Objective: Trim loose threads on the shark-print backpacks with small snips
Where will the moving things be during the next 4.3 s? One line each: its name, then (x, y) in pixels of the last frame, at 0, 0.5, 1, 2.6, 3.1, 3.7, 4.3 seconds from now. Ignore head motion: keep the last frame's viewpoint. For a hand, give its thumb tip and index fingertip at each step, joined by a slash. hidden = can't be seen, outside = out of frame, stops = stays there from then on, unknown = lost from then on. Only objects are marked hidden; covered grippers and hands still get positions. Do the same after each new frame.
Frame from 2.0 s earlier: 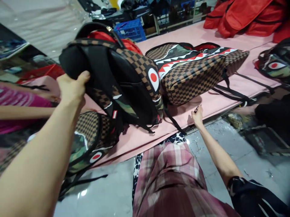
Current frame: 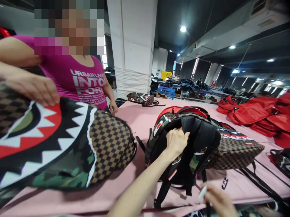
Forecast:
shark-print checkered backpack: (182, 148) (174, 160) (173, 161) (171, 154) (173, 157) (182, 162) (184, 163)
small white wad: (203, 193) (163, 138) (170, 138) (170, 144) (222, 121) (224, 129) (215, 133)
left hand: (188, 133)/(183, 132) (192, 159)/(186, 159) (192, 162)/(188, 159) (183, 152)/(184, 147) (182, 155)/(177, 150) (182, 174)/(180, 170) (183, 175)/(182, 175)
right hand: (217, 183)/(208, 180) (162, 135)/(157, 135) (170, 137)/(165, 139) (173, 160)/(169, 157) (224, 119)/(222, 116) (228, 127)/(224, 126) (220, 131)/(215, 130)

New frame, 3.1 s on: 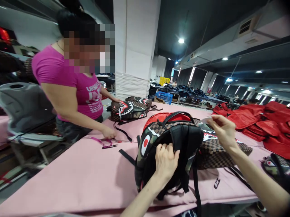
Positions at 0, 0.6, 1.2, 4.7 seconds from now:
shark-print checkered backpack: (169, 151) (176, 155) (177, 155) hidden
small white wad: (206, 121) (208, 127) (201, 129) (161, 209)
left hand: (176, 149)/(172, 145) (176, 164)/(174, 161) (177, 165)/(175, 164) outside
right hand: (207, 119)/(207, 117) (211, 125)/(209, 125) (204, 128)/(201, 127) (162, 208)/(161, 207)

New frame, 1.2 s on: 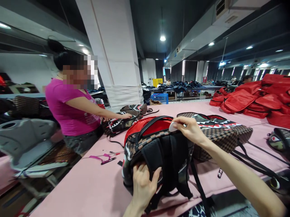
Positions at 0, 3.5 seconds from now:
small white wad: (173, 127) (163, 212)
left hand: (157, 168)/(156, 167) outside
right hand: (176, 124)/(173, 124) (163, 211)/(163, 210)

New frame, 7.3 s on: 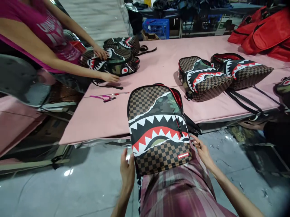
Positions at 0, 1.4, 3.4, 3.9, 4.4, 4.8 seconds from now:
shark-print checkered backpack: (159, 130) (162, 128) (159, 119) (158, 124) (157, 129) (157, 136)
left hand: (133, 153)/(129, 146) (175, 127)/(171, 118) (173, 123)/(176, 117) unknown
right hand: (193, 142)/(190, 135) (185, 145)/(180, 143) unknown

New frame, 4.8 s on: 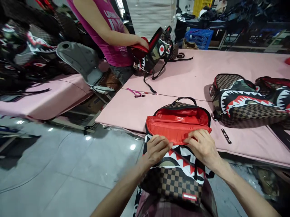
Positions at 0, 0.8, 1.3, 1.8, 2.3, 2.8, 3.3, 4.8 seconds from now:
shark-print checkered backpack: (176, 154) (180, 139) (178, 141) (177, 144) (178, 147) (179, 161) (180, 153) (178, 135)
left hand: (169, 143)/(171, 146) (171, 127)/(176, 130) (172, 130)/(177, 133) (172, 131)/(177, 135) (172, 132)/(178, 134) (181, 117)/(180, 120) (179, 110)/(181, 105) (192, 146)/(200, 141)
right hand: (187, 140)/(183, 140) (193, 128)/(190, 128) (193, 130)/(190, 130) (193, 132)/(189, 131) (193, 133)/(189, 132) (193, 118)/(194, 124) (210, 112)/(205, 110) unknown

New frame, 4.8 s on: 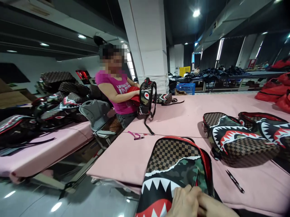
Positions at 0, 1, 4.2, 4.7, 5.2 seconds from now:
shark-print checkered backpack: (176, 184) (177, 197) (184, 170) (185, 189) outside
small black thread snips: (235, 181) (239, 191) hidden hidden (248, 177)
left hand: (192, 200)/(200, 190) (149, 172)/(152, 177) (150, 178)/(155, 175) unknown

